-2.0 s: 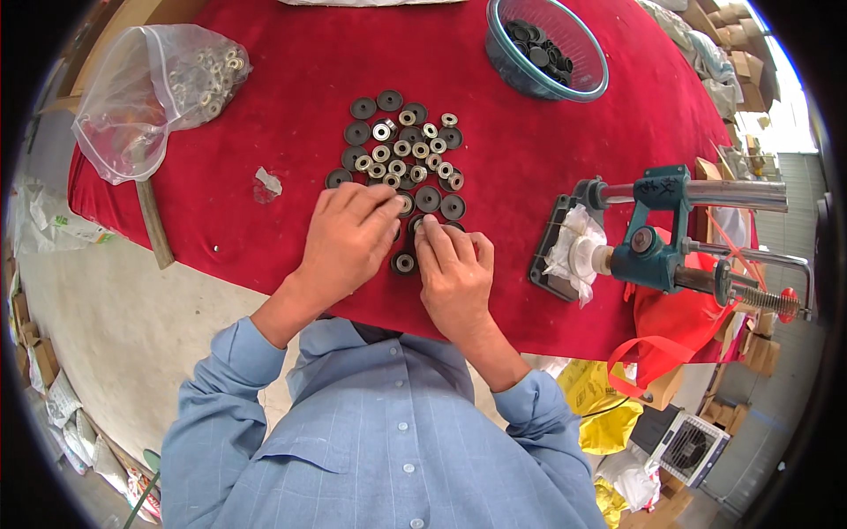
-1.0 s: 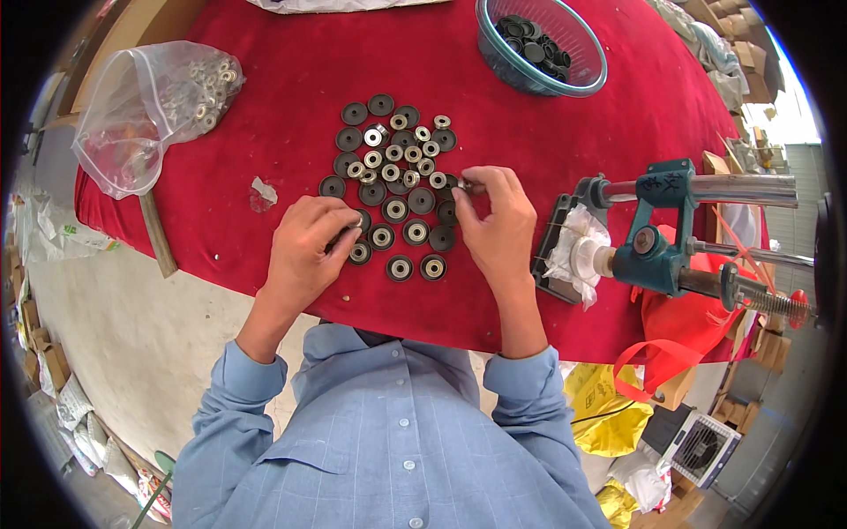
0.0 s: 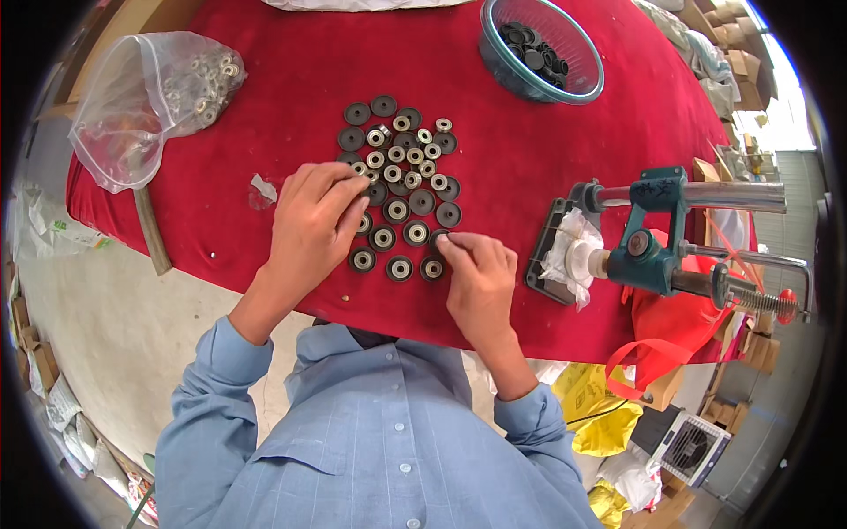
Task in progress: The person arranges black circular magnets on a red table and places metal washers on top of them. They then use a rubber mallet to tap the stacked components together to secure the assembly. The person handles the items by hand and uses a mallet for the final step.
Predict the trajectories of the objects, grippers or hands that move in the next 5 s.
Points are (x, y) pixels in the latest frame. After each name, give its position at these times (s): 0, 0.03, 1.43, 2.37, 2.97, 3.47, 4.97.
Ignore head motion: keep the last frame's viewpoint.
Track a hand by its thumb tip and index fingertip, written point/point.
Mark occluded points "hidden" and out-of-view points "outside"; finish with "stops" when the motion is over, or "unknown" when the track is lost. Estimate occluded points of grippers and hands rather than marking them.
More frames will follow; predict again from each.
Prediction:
left hand: (359, 208)/(363, 183) (362, 201)/(366, 176) (357, 201)/(366, 188) (367, 233)/(373, 202) (375, 195)/(381, 172) (387, 185)/(390, 167) (315, 221)/(331, 188)
right hand: (454, 265)/(448, 239) (457, 262)/(450, 235) (453, 243)/(446, 214) (422, 197)/(429, 177) (426, 226)/(427, 199) (430, 199)/(438, 178) (456, 207)/(450, 187)

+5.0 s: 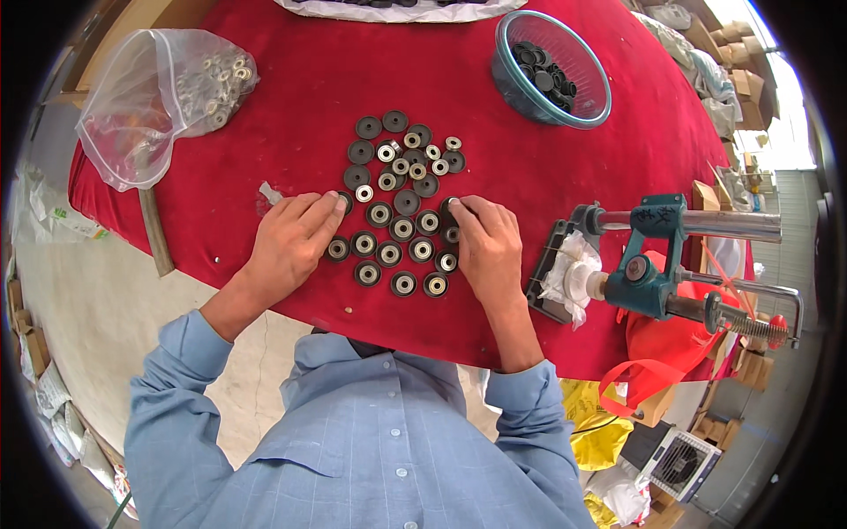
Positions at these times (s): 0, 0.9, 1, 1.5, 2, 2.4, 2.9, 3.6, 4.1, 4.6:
silver metal washer: (364, 193) (354, 179) (346, 170) (363, 177) (363, 179) hidden hidden hidden hidden hidden
left hand: (321, 232)/(339, 200) (348, 190)/(350, 177) (342, 182)/(342, 167) (361, 200)/(366, 179) (356, 203)/(361, 180) (388, 182)/(398, 163) (389, 182)/(393, 157) (384, 190)/(388, 178) (373, 201)/(387, 185) (367, 207)/(387, 188)
right hand: (460, 225)/(456, 205) (397, 196)/(389, 175) (394, 195)/(388, 176) (415, 214)/(419, 196) (411, 220)/(409, 201) (421, 215)/(419, 189) (431, 184)/(435, 164) (426, 214)/(424, 189) (436, 179)/(440, 159) (452, 167)/(457, 151)

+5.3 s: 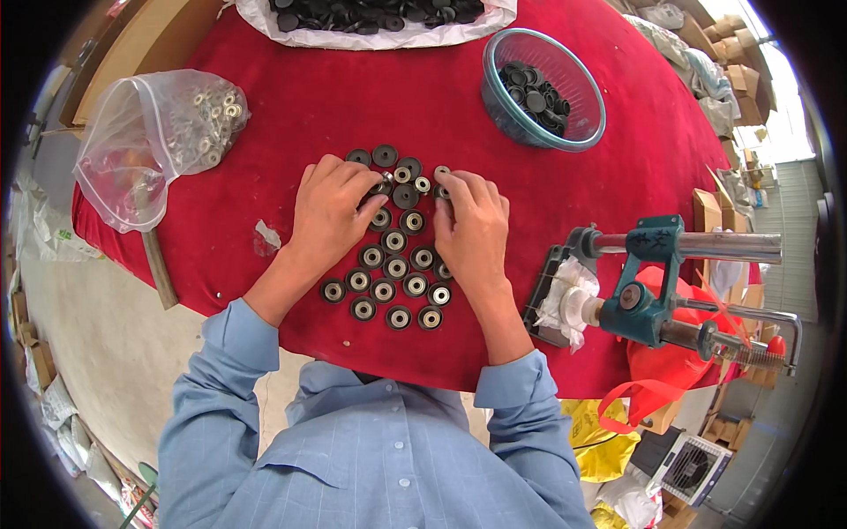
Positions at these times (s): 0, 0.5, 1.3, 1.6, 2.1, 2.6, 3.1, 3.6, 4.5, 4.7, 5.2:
left hand: (377, 201)/(375, 180) (371, 205)/(375, 181) (334, 197)/(333, 182) (342, 196)/(344, 181) (350, 201)/(356, 184) (347, 217)/(356, 192) (348, 213)/(356, 191) (393, 194)/(393, 179) (384, 178)/(382, 171) (369, 184)/(369, 178) (369, 216)/(380, 197)
right hand: (440, 205)/(437, 180) (424, 190)/(428, 172) (409, 212)/(401, 198) (408, 232)/(402, 205) (410, 209)/(399, 178) (390, 190)/(383, 173) (414, 170)/(415, 159) (423, 197)/(410, 166) (424, 202)/(411, 170) (454, 183)/(450, 158) (445, 177)/(449, 164)

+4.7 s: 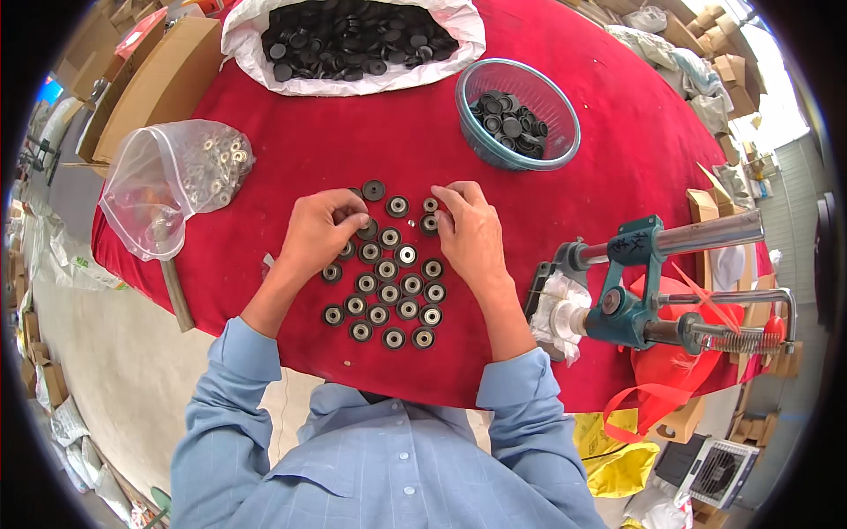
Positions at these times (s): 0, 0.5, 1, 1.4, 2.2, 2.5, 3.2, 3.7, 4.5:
silver metal washer: (430, 205) (431, 208) (415, 194) (375, 190) stops
left hand: (363, 220)/(362, 215) (364, 249)/(372, 231) (361, 257)/(370, 232) (361, 267)/(376, 239) (360, 264)/(376, 231) (336, 240)/(352, 213) (192, 178)/(192, 169) (228, 176)/(227, 157) (334, 202)/(346, 190)
right hand: (440, 214)/(434, 191) (433, 209)/(436, 197) (411, 198)/(414, 185) (380, 194)/(379, 182) (413, 202)/(398, 182) (452, 232)/(444, 210) (468, 284)/(465, 273) (466, 287)/(462, 276) (463, 289)/(460, 282)

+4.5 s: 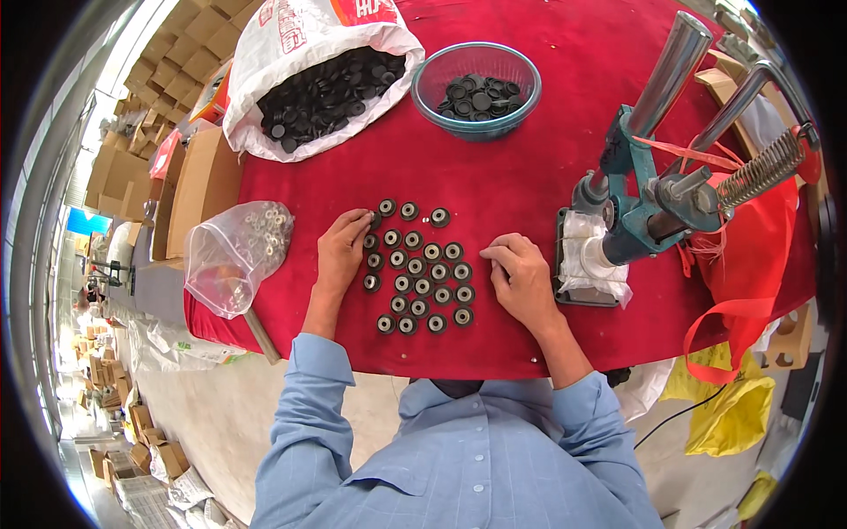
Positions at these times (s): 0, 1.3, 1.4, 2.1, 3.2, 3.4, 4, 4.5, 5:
orange mallet with wooden handle: (247, 311) (247, 311) (247, 311) (247, 311) (230, 325) (267, 337) (443, 225) (442, 228) (463, 225)
black round disc: (373, 220) hidden hidden hidden (367, 247) stops
silver metal washer: (371, 217) hidden hidden hidden (366, 246) stops
left hand: (365, 227)/(370, 215) (442, 306)/(395, 253) (443, 300)/(395, 248) (399, 224)/(391, 192) (262, 338)/(259, 331) (325, 352)/(302, 335) (427, 308)/(390, 268) (432, 312)/(396, 271) (429, 311)/(404, 268)
right hand: (495, 262)/(487, 256) (448, 301)/(451, 235) (445, 296)/(448, 230) (422, 205)/(402, 183) (463, 245)/(457, 215) (402, 297)/(395, 241) (450, 244)/(445, 190) (450, 238)/(437, 194) (476, 238)/(461, 195)

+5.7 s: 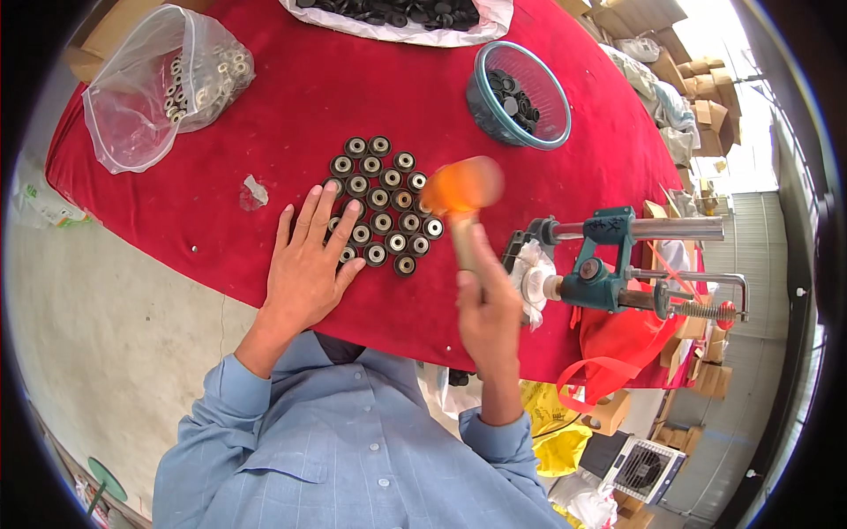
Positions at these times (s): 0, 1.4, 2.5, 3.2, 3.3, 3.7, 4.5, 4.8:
orange mallet with wooden handle: (466, 245) (459, 262) (426, 194) (411, 196) (418, 208) (426, 240) (446, 287) (450, 317)
right hand: (466, 272)/(479, 224) (458, 297)/(468, 249) (430, 222)/(432, 168) (417, 223)/(414, 170) (423, 240)/(420, 189) (430, 265)/(433, 216) (452, 319)/(457, 276) (452, 342)/(457, 304)

